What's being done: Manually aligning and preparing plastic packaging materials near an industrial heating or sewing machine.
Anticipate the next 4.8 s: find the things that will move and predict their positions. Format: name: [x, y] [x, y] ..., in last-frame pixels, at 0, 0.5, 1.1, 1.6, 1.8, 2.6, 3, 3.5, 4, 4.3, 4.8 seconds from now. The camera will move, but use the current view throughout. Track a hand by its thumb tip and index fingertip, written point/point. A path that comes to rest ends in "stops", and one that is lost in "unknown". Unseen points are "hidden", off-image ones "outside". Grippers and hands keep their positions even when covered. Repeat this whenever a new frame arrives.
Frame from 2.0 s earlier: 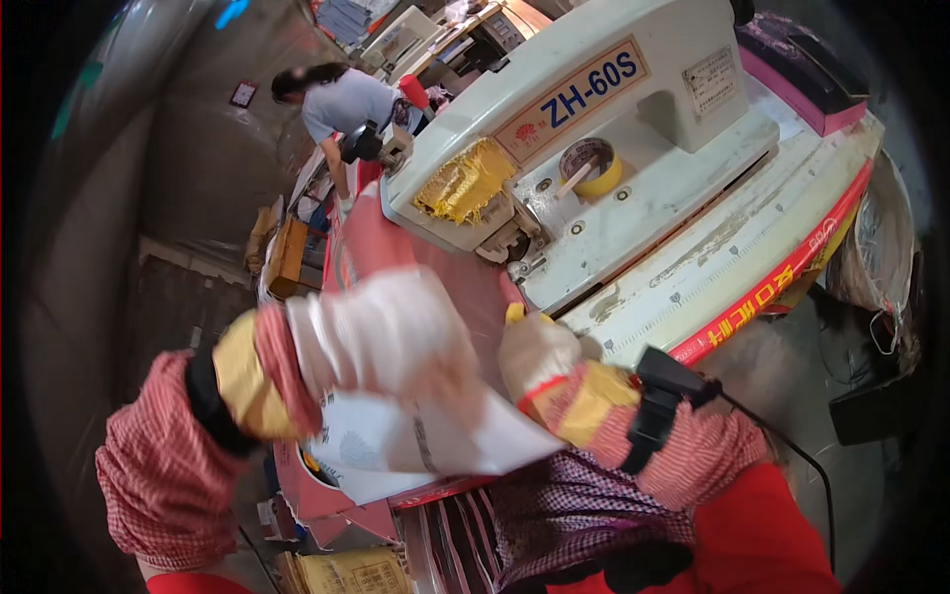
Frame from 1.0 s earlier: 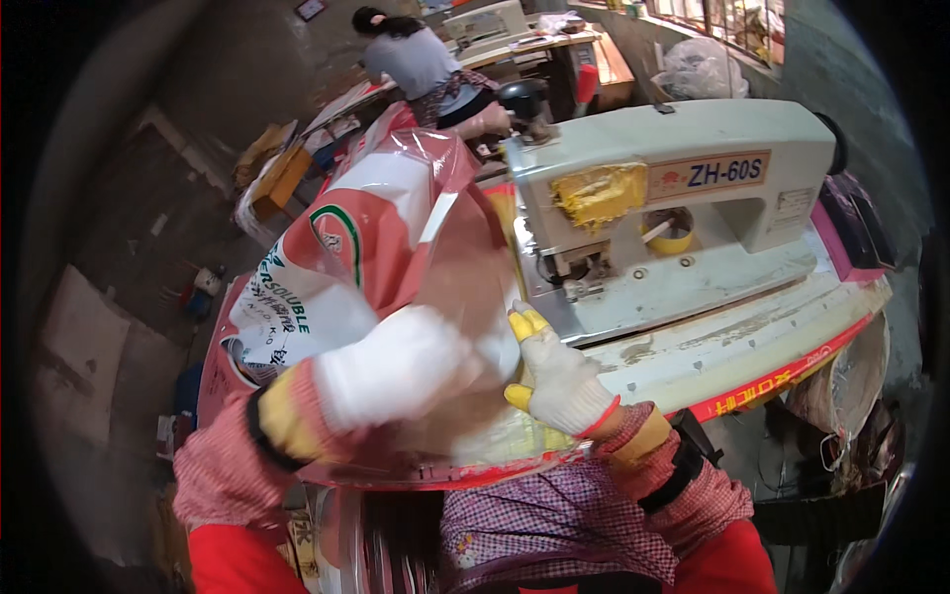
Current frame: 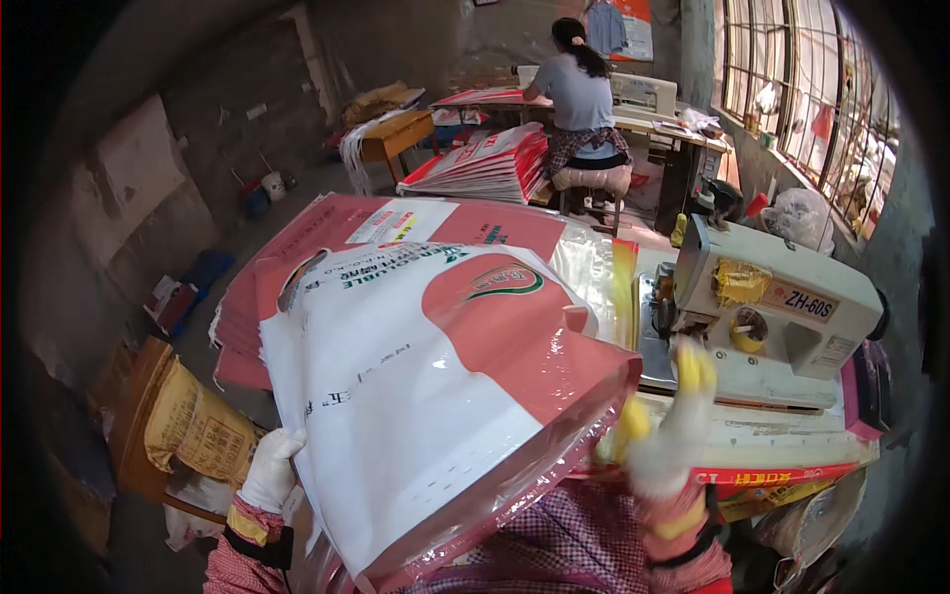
pink and white printed plastic bag: [430, 379] [480, 400] [381, 447] [218, 429] [224, 479] [319, 493] [336, 439] [336, 439] [336, 439] hidden hidden
pink and white printed plastic bag: [430, 223] [430, 223] [430, 223] [430, 223] [430, 223] [430, 223] [436, 310] [429, 290] [404, 287] [407, 282] [456, 303]
left hand: [305, 431]/[319, 441] [299, 413]/[318, 420] [351, 521]/[368, 515] [161, 482]/[167, 471] outside/[274, 591] outside [493, 406]/[484, 400] [500, 383]/[494, 380] [517, 335]/[509, 340] [418, 269]/[427, 275] [402, 520]/[407, 523]
right hand: [632, 395]/[642, 363] [700, 377]/[706, 377] [711, 383]/[648, 384] [470, 327]/[447, 326] [374, 412]/[377, 402] [455, 454]/[456, 458] [462, 506]/[453, 508] [558, 320]/[550, 332] [508, 323]/[514, 331] [551, 335]/[566, 329] [552, 312]/[557, 302]

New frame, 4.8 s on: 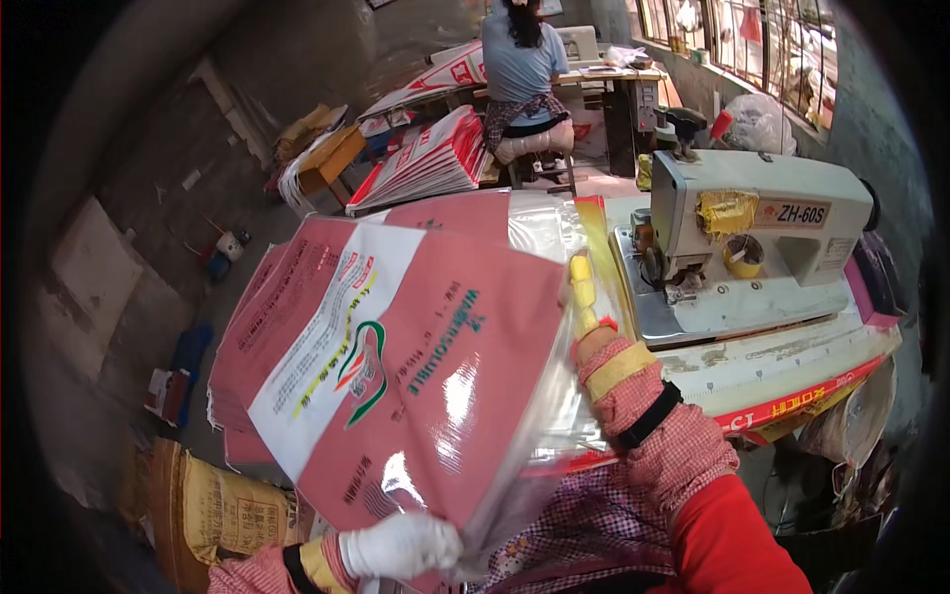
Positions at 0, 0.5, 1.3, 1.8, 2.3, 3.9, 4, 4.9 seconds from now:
pink and white printed plastic bag: [401, 364] [359, 421] [389, 357] [424, 387] [403, 391] [517, 354] [490, 331] [455, 274]
left hand: [445, 556]/[451, 557] [516, 294]/[515, 268] [517, 135]/[512, 120] [569, 137]/[557, 134] [570, 134]/[547, 133] [593, 190]/[593, 183] [577, 170]/[580, 163] [603, 489]/[590, 458]
right hand: [526, 300]/[528, 288] [472, 380]/[468, 351] [435, 525]/[415, 495] [654, 390]/[673, 353] [590, 430]/[593, 414] [646, 361]/[649, 346] [613, 326]/[617, 317] [624, 327]/[624, 321]

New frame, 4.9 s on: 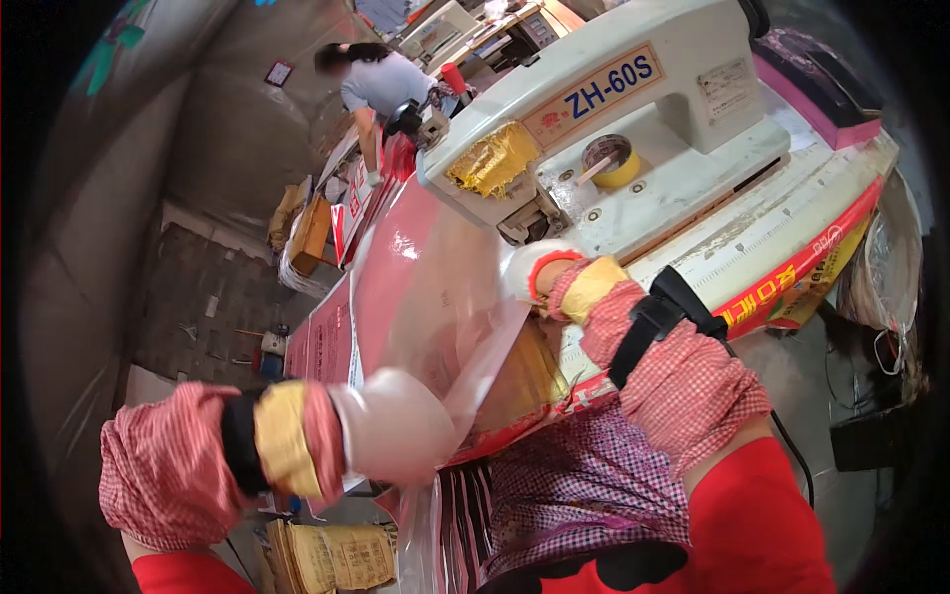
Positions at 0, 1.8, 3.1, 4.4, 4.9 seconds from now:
pink and white printed plastic bag: [401, 304] [397, 291] [374, 261] [347, 458] [324, 546]
left hand: [426, 475]/[419, 450] [502, 455]/[491, 447] [504, 306]/[504, 301] [381, 531]/[397, 526] outside
right hand: [539, 289]/[541, 281] [527, 315]/[537, 314] [517, 302]/[505, 297] [549, 371]/[523, 384] [376, 439]/[372, 427]

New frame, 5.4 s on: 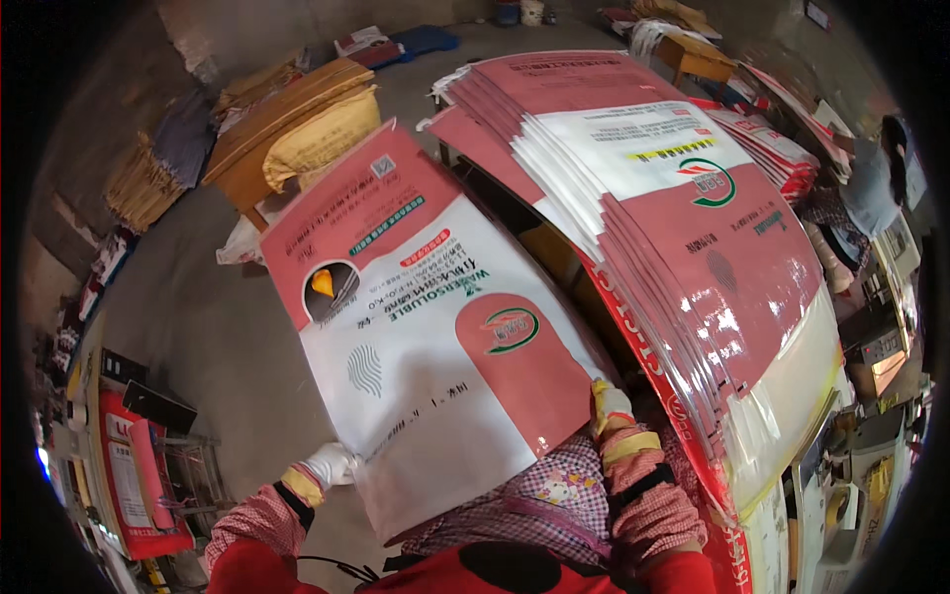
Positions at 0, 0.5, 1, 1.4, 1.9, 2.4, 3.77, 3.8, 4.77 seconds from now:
pink and white printed plastic bag: [430, 334] [476, 345] [549, 271] [549, 271] [549, 271] [549, 271] hidden hidden hidden
pink and white printed plastic bag: [675, 186] [675, 186] [678, 207] [678, 215] [667, 205] [668, 216] [655, 234] [661, 247] [623, 264]
left hand: [358, 459]/[358, 455] [366, 418]/[362, 411] [760, 418]/[765, 403] [745, 430]/[746, 424] [775, 367]/[767, 352] [708, 439]/[715, 433] [915, 323]/[916, 311] [917, 334]/[918, 322] [906, 328]/[899, 315]
right hand: [588, 382]/[594, 374] [600, 379]/[597, 372] [635, 486]/[618, 476] [794, 427]/[775, 429] [773, 362]/[759, 371] [796, 374]/[807, 358] [634, 443]/[616, 420] [670, 449]/[661, 426] [769, 464]/[763, 461]

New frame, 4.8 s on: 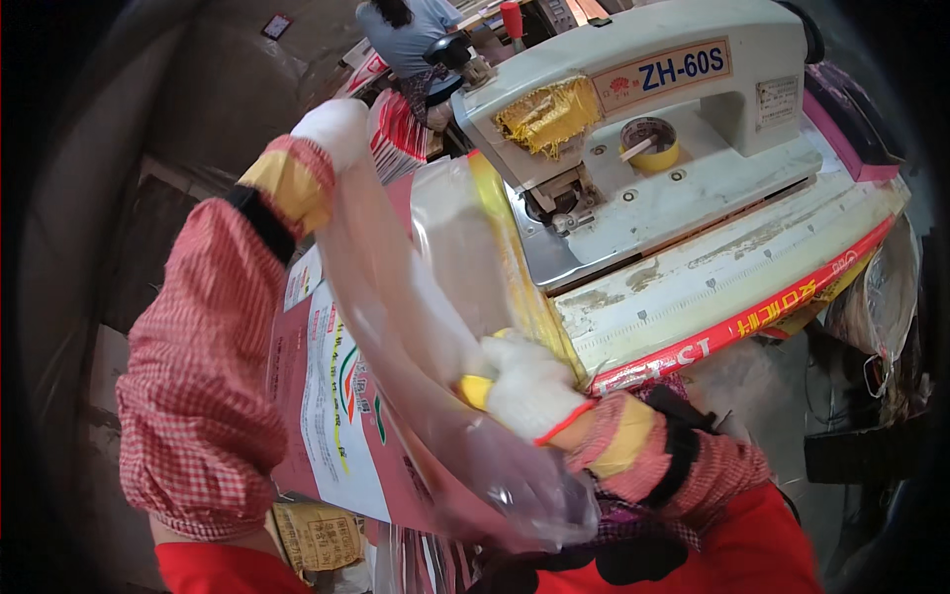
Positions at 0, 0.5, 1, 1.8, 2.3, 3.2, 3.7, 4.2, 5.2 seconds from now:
pink and white printed plastic bag: [393, 386] [501, 385] [478, 361] [467, 318] [474, 284] [430, 261] [433, 285] [430, 265] [448, 241]
left hand: [364, 122]/[357, 135] [507, 215]/[511, 208] [507, 226]/[511, 223] [445, 179]/[454, 175] [530, 368]/[505, 333] [488, 439]/[481, 435] [485, 486]/[477, 476] [560, 491]/[541, 472] [589, 449]/[576, 456]
right hand: [470, 382]/[483, 373] [634, 410]/[630, 399] [620, 426]/[637, 421] [554, 283]/[553, 271] [546, 279]/[547, 269] [540, 291]/[548, 290] [565, 306]/[570, 306] [668, 411]/[668, 408] [572, 314]/[574, 319]

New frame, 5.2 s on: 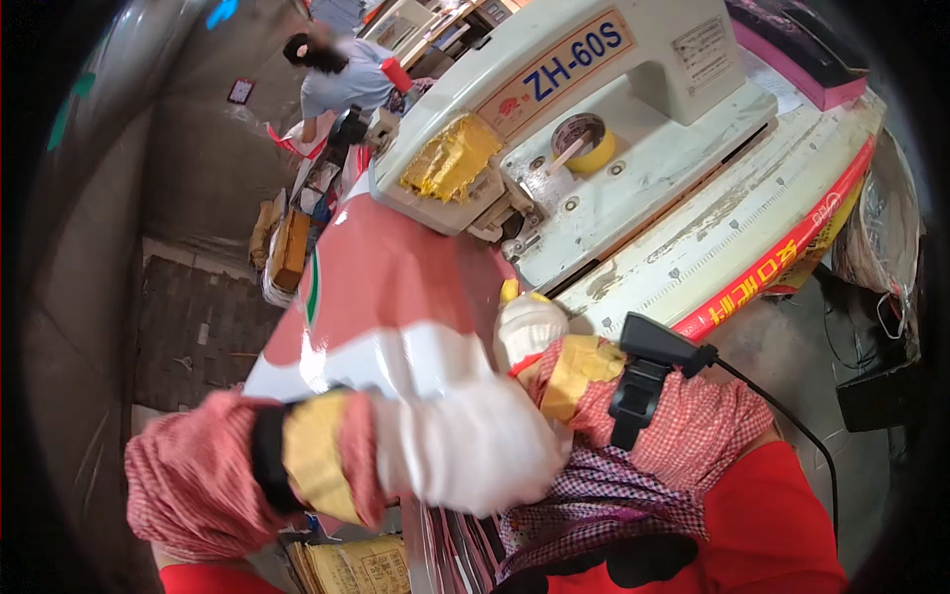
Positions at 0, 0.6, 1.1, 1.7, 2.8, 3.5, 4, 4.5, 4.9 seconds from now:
pink and white printed plastic bag: [378, 312] [325, 277] [260, 350] [337, 453] outside [439, 561] [339, 531] stops
pink and white printed plastic bag: hidden hidden [347, 387] [347, 387] [347, 387] [347, 387] [357, 368] [358, 378] [365, 391]
left hand: [536, 471]/[529, 476] [484, 269]/[483, 264] [357, 431]/[355, 426] [367, 519]/[378, 508] outside outside [411, 443]/[403, 434] [425, 432]/[423, 428] [439, 480]/[432, 475]
right hand: [544, 333]/[550, 336] [514, 300]/[513, 285] [469, 326]/[441, 304] [448, 542]/[458, 540] [448, 483]/[430, 477] [498, 463]/[501, 458] [484, 509]/[485, 511] [458, 378]/[458, 393] [433, 401]/[446, 407]

